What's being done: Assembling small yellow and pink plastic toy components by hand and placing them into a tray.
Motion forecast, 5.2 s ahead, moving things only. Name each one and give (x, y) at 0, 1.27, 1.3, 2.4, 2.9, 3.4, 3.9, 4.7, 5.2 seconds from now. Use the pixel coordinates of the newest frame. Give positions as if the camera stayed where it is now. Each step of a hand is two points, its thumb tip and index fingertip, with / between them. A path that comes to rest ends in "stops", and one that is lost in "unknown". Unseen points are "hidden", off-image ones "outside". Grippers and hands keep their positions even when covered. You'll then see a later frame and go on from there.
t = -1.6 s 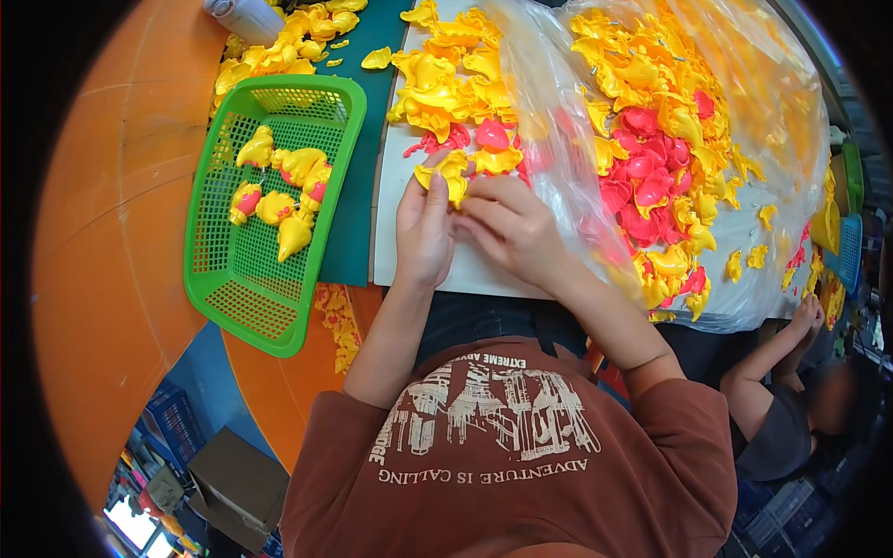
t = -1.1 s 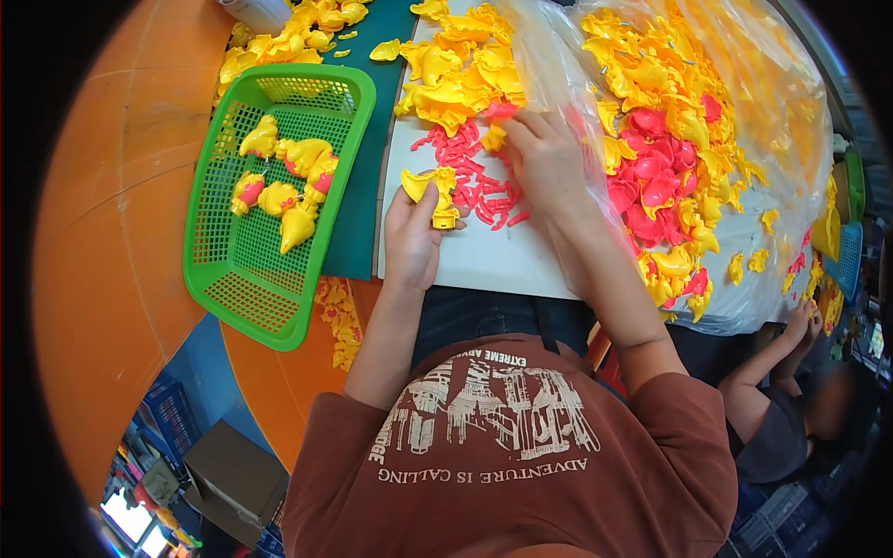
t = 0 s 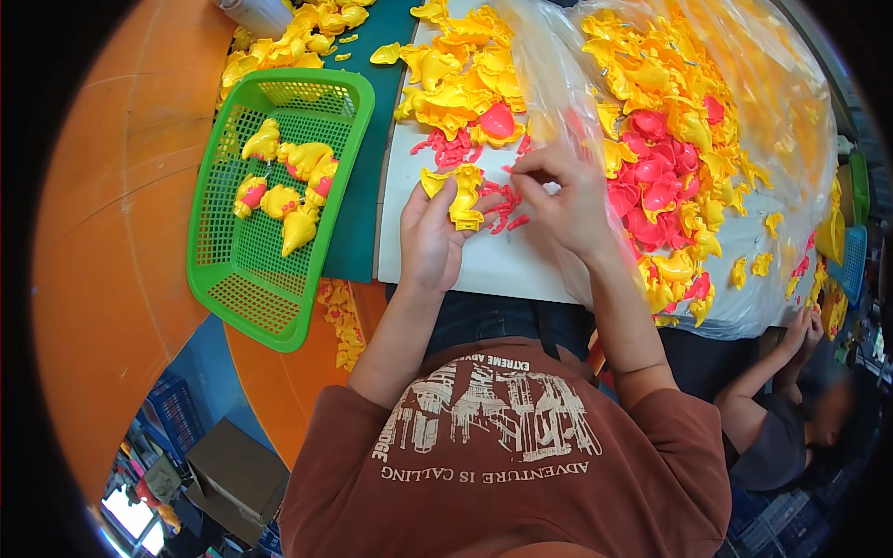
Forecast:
yellow toy half shell: (459, 193) (504, 152) stops
yellow half shell with metal pin: hidden hidden hidden hidden hidden hidden (470, 188) (491, 241) (492, 243)
left hand: (449, 180)/(458, 169) outside outside outside outside outside (463, 177)/(460, 158) (515, 230)/(511, 218) (512, 238)/(510, 226)
right hand: (522, 182)/(517, 162) (590, 120)/(600, 109) (590, 119)/(600, 108) (598, 65)/(602, 60) (612, 50)/(608, 33) (623, 110)/(629, 83) (512, 193)/(520, 159) (522, 230)/(507, 214) (513, 235)/(503, 221)

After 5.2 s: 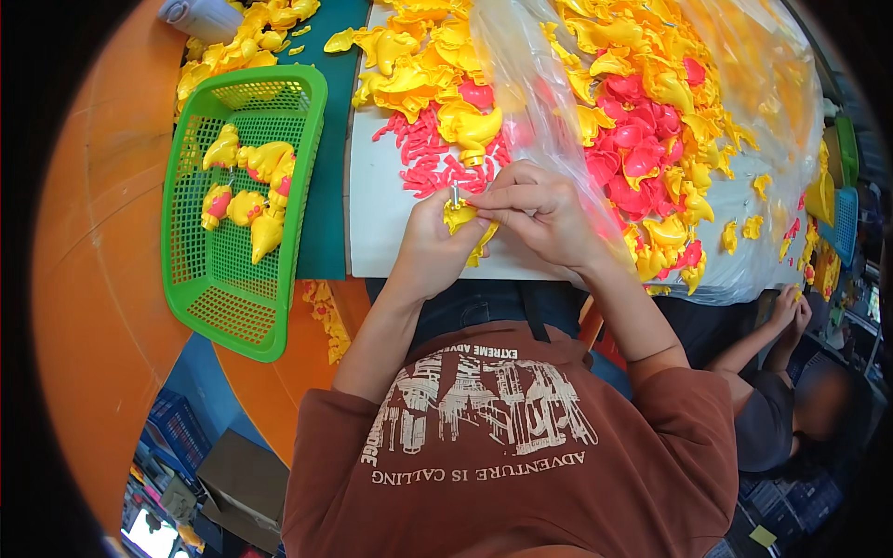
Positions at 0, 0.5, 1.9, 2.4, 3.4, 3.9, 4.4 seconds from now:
yellow half shell with metal pin: (467, 225) (462, 210) (440, 208) (431, 188) (467, 175) stops
pink oval belly piece: hidden hidden hidden (477, 108) (458, 190) stops
left hand: (488, 218)/(485, 205) (476, 200)/(469, 189) (450, 196)/(444, 183) (436, 179)/(429, 160) (408, 164)/(465, 138) (413, 165)/(468, 138) (413, 162)/(473, 136)
right hand: (489, 215)/(477, 201) (601, 174)/(622, 131) (471, 89)/(472, 53) (486, 125)/(484, 104) (475, 201)/(474, 194) (478, 210)/(477, 200) (476, 210)/(476, 198)

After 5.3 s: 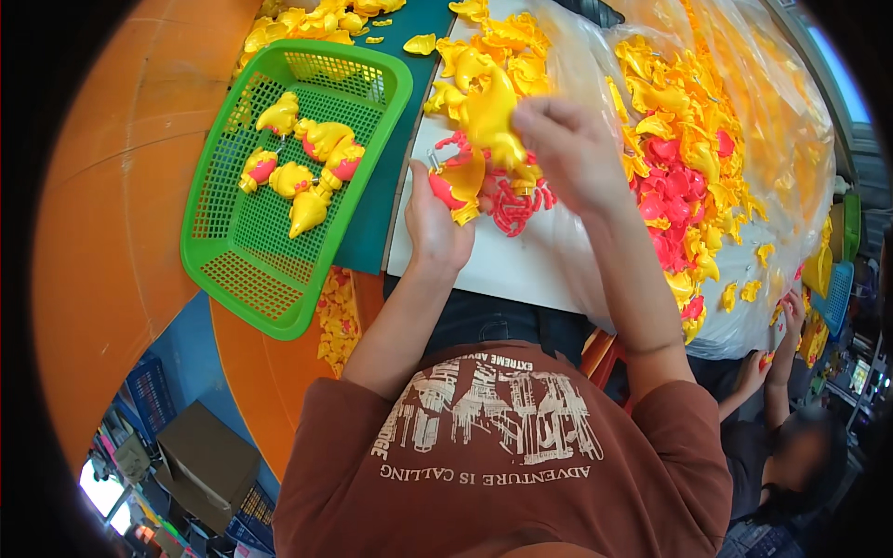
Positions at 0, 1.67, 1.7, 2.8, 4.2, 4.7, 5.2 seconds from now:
yellow half shell with metal pin: (463, 181) (512, 214) (513, 214) (525, 215) (511, 212) (515, 185) (377, 149)
pink oval belly piece: (445, 191) (508, 225) (509, 226) (502, 237) hidden hidden hidden
yellow toy half shell: (494, 120) (536, 224) (537, 224) (546, 225) (530, 219) (526, 191) (400, 147)
left hand: (411, 161)/(468, 151) (474, 166)/(536, 174) (475, 167)/(537, 175) (558, 239)/(551, 187) (520, 201)/(488, 168) (527, 205)/(510, 169) (376, 176)/(374, 143)
right hand: (511, 124)/(499, 123) (519, 276)/(540, 194) (520, 278)/(541, 195) (569, 236)/(578, 164) (548, 179)/(539, 157) (556, 159)/(526, 171) (550, 182)/(563, 140)

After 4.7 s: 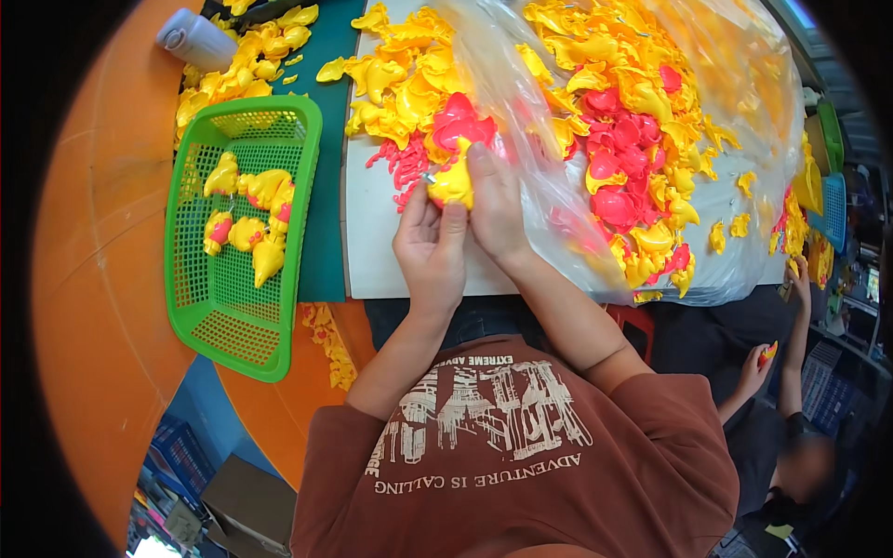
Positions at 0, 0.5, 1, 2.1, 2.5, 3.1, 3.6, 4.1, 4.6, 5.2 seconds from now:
yellow half shell with metal pin: (449, 183) (309, 187) (234, 211) stops
yellow toy half shell: (455, 187) (322, 181) hidden hidden hidden hidden hidden hidden hidden hidden
yellow half shell with metal pin: hidden hidden hidden (442, 201) (444, 215) (439, 213) (410, 204) (419, 191) (421, 193) (400, 192)
pink oval belly piece: hidden hidden hidden hidden hidden hidden hidden (465, 137) (465, 140) (448, 195)
left hand: (457, 202)/(436, 170) (304, 217)/(300, 184) (411, 196)/(423, 184) (440, 196)/(438, 177) (450, 200)/(448, 182) (451, 202)/(449, 185) (410, 198)/(411, 182) (386, 172)/(413, 160) (400, 167)/(418, 161) (425, 177)/(410, 159)
right hand: (474, 147)/(450, 167) (475, 172)/(478, 124) (630, 28)/(634, 18) (496, 188)/(488, 181) (465, 202)/(455, 189) (465, 204)/(454, 191) (474, 164)/(456, 147) (478, 160)/(478, 146) (485, 133)/(475, 122) (458, 200)/(447, 179)

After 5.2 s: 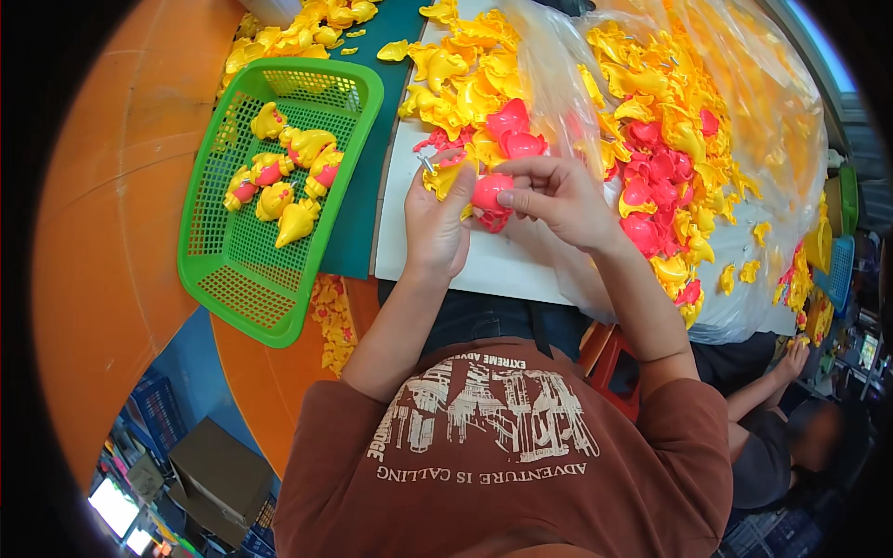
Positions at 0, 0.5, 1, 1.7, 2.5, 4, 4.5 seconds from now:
yellow half shell with metal pin: (448, 180) (478, 175) (484, 180) (438, 188) (460, 187) (490, 187) (498, 185)
pink oval belly piece: (493, 193) (470, 188) (474, 197) (420, 199) (447, 186) hidden (486, 202)
yellow toy half shell: hidden hidden hidden hidden (473, 160) (497, 200) (511, 189)
left hand: (476, 171)/(462, 151) (419, 164)/(474, 143) (423, 167)/(479, 143) (381, 181)/(422, 158) (403, 161)/(460, 141) (515, 216)/(485, 161) (515, 206)/(482, 154)
right hand: (503, 198)/(494, 177) (489, 205)/(484, 189) (488, 216)/(486, 206) (446, 200)/(442, 168) (480, 212)/(503, 179) (531, 175)/(511, 159) (541, 146)/(511, 154)

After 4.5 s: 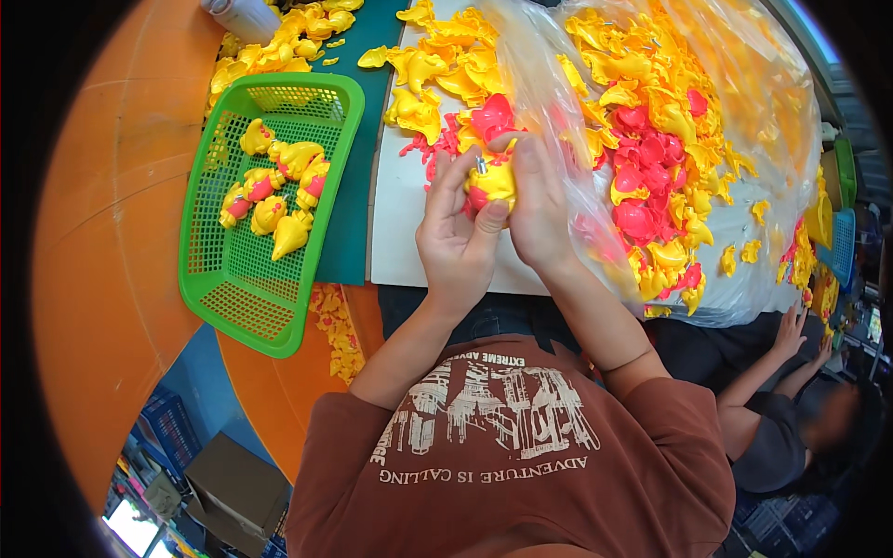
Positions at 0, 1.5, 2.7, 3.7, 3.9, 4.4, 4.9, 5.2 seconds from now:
yellow half shell with metal pin: (488, 181) (261, 151) stops
pink oval belly piece: (477, 199) (273, 152) stops
yellow half shell with metal pin: hidden hidden (465, 197) (467, 214) (470, 213) (436, 191) (455, 182) (466, 168)
small pink strip: hidden hidden (498, 178) (468, 192) (473, 192) hidden hidden hidden
pink oval belly piece: hidden hidden hidden hidden hidden (504, 139) (487, 200) (465, 189)
left hand: (505, 201)/(469, 151) (443, 172)/(460, 162) (459, 186)/(468, 176) (479, 207)/(484, 194) (479, 208)/(483, 193) (434, 181)/(432, 166) (475, 169)/(462, 153) (413, 164)/(456, 142)
right hand: (527, 139)/(498, 149) (627, 68)/(631, 23) (508, 188)/(511, 177) (485, 197)/(480, 186) (486, 201)/(479, 187) (516, 165)/(515, 142) (489, 210)/(496, 192) (486, 203)/(480, 191)

